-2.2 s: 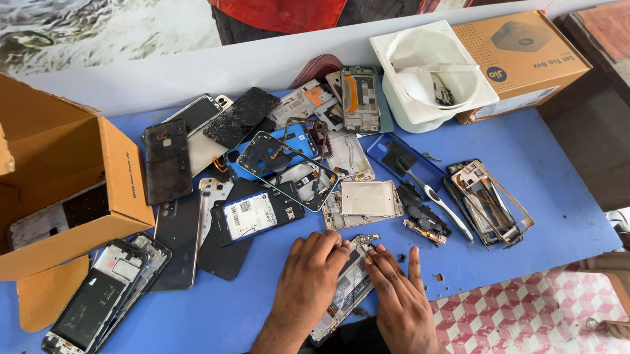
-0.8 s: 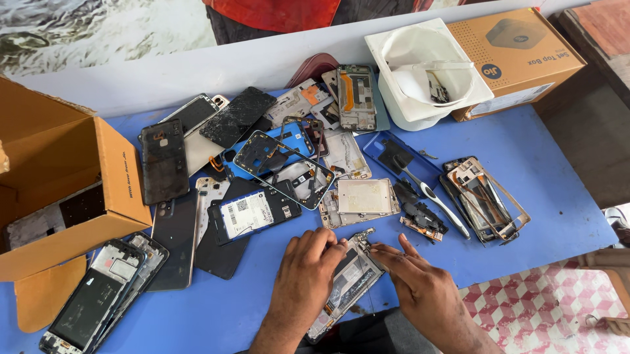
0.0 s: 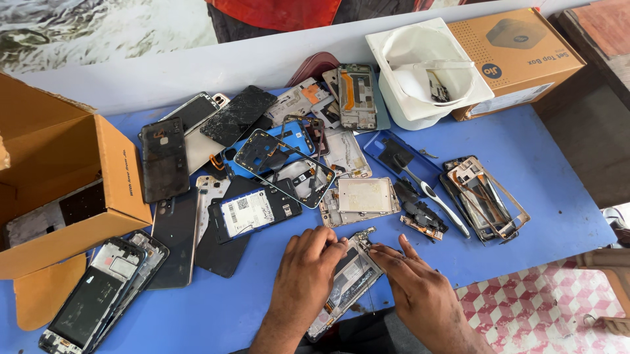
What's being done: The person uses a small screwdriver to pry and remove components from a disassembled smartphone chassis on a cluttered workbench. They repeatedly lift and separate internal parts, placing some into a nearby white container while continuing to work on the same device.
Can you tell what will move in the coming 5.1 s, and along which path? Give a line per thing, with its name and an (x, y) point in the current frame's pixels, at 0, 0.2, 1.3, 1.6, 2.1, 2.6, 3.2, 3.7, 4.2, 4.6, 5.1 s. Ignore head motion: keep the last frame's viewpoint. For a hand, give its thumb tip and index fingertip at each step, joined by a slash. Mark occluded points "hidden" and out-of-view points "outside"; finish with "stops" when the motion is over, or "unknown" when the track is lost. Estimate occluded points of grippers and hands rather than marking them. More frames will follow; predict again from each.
small orange screwdriver: (372, 248) (372, 248) (364, 255) (365, 254) (371, 253) (387, 256) (393, 238) (389, 236) (392, 236) (378, 253) (369, 248)
small circuit board with thin wire: (363, 234) (363, 234) (361, 233) (361, 233) (363, 232) (359, 234) (357, 236) (359, 233) (359, 230) (351, 234) (322, 253)
left hand: (341, 253)/(343, 247) (340, 253)/(343, 247) (341, 254)/(342, 247) (341, 254)/(341, 246) (338, 255)/(342, 245) (347, 252)/(340, 235) (355, 255)/(348, 237) (352, 245)/(348, 238) (349, 243)/(347, 233) (349, 236)/(347, 228) (319, 255)/(323, 244)
right hand: (389, 271)/(374, 252) (387, 268)/(373, 251) (382, 282)/(363, 257) (382, 280)/(364, 256) (385, 273)/(370, 253) (395, 274)/(389, 253) (399, 255)/(399, 238) (392, 248)/(393, 230) (395, 250)/(395, 237) (383, 265)/(385, 253) (380, 259)/(378, 246)

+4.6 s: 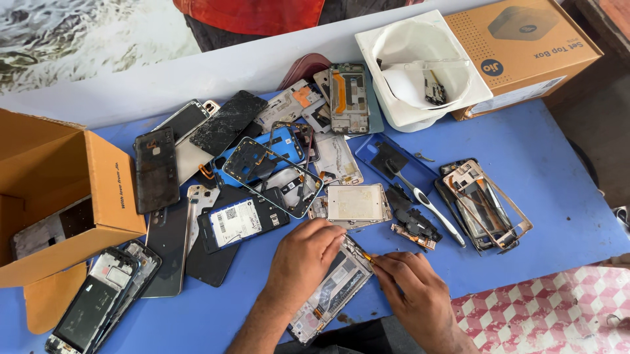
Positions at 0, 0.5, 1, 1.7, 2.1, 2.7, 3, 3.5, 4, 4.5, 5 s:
small orange screwdriver: (372, 259) (363, 254) (322, 267) (328, 267) stops
small circuit board with thin wire: (345, 239) (312, 259) (289, 261) (337, 289) (341, 289) (346, 278) (350, 273) (363, 267) (445, 117) (439, 49) (421, 52)
left hand: (343, 241)/(341, 232) (309, 261)/(314, 250) (273, 273)/(285, 266) (323, 305)/(324, 289) (329, 294)/(330, 281) (337, 287)/(334, 266) (341, 274)/(339, 260) (354, 272)/(353, 254) (240, 294)/(243, 288) (252, 290)/(255, 285) (266, 282)/(268, 270)
right hand: (377, 271)/(378, 259) (373, 265)/(371, 252) (338, 283)/(326, 268) (356, 282)/(339, 283) (360, 289)/(352, 271) (366, 279)/(357, 261) (373, 274)/(364, 255) (374, 278)/(365, 265) (464, 117)/(455, 112) (454, 42)/(446, 40) (423, 49)/(418, 42)

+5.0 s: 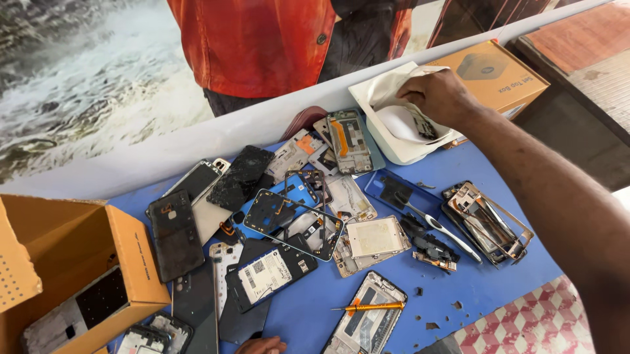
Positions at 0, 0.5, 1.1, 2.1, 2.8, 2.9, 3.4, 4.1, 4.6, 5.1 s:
stripped silver smartphone chassis: (366, 323) (366, 323) (366, 323) (345, 327) (343, 331) (344, 334) (349, 338) (344, 332) (337, 327) (342, 325)
small orange screwdriver: (372, 307) (372, 307) (372, 307) (372, 307) (372, 307) (372, 307) (372, 307) (372, 307) (364, 298) (404, 305)
copper and silver phone component strip: (434, 261) (434, 261) (434, 261) (431, 254) (435, 248) (437, 245) (437, 252) (436, 258) stops
left hand: (284, 339)/(283, 326) (279, 338)/(277, 324) outside/(272, 341) outside/(303, 334) outside/(304, 332) outside/(303, 332) outside/(305, 334) outside/(303, 328) outside/(300, 325) outside/(302, 323)
right hand: (405, 97)/(399, 92) (449, 100)/(448, 90) (462, 277)/(463, 259) (440, 264)/(438, 252) (443, 257)/(444, 252) (445, 257)/(448, 252) (442, 259)/(447, 253) (427, 285)/(429, 279) (384, 310)/(370, 295) (426, 321)/(408, 301)

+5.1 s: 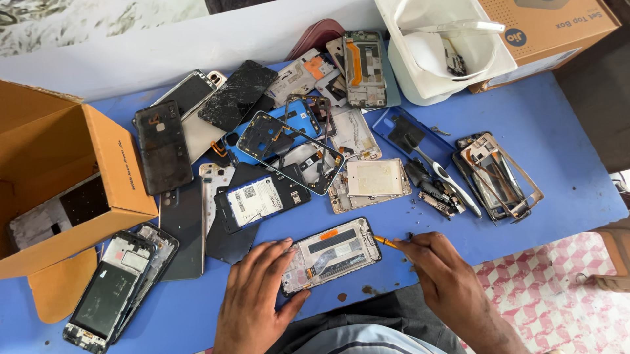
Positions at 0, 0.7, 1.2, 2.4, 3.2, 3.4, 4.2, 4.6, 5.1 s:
small orange screwdriver: (394, 245) (394, 241) (393, 232) (397, 218) stops
right hand: (412, 262)/(399, 242) (411, 258)/(403, 241) (411, 251)/(401, 231) (418, 213)/(403, 210) (420, 209)/(406, 208) (428, 208)/(410, 203) (419, 206)/(403, 202) stops

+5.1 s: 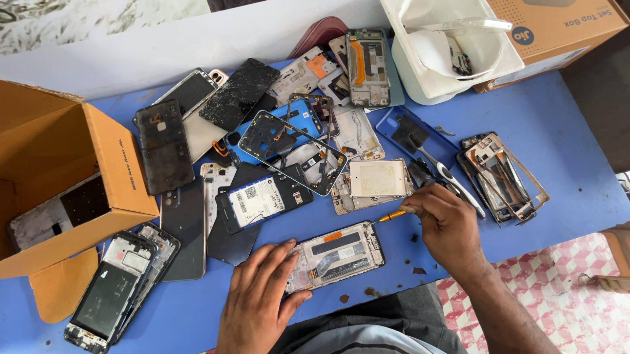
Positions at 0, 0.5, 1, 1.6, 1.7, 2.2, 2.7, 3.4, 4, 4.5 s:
small orange screwdriver: (399, 214) (395, 217) (382, 219) (381, 219) (382, 219) (384, 218) stops
right hand: (423, 205)/(405, 203) (404, 225)/(396, 215) (410, 238)/(382, 213) (397, 227)/(384, 217) (399, 224)/(383, 216) (409, 221)/(381, 216) (410, 225)/(383, 217) (410, 224)/(384, 217) (406, 222)/(385, 217) (410, 229)/(388, 218)

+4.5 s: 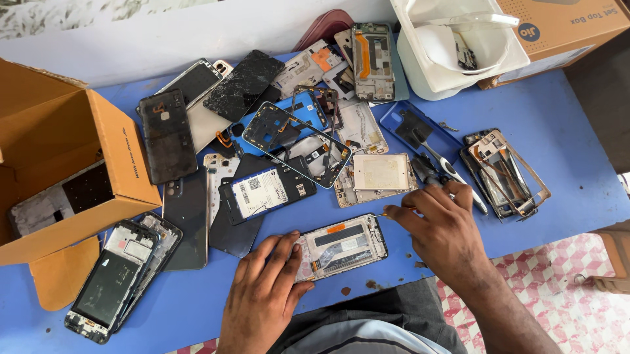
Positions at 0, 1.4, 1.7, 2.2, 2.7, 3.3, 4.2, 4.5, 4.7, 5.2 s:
small orange screwdriver: (388, 213) (400, 207) (398, 206) (397, 208) (401, 204) (401, 211) (410, 218) (414, 241) (400, 245) (390, 243)
right hand: (411, 224)/(389, 213) (406, 220)/(385, 213) (400, 220)/(386, 212) (397, 223)/(388, 217) (406, 216)/(384, 212) (394, 221)/(388, 218) (417, 225)/(395, 224) (397, 240)/(400, 219) (387, 243)/(385, 228) (385, 247)/(378, 230)

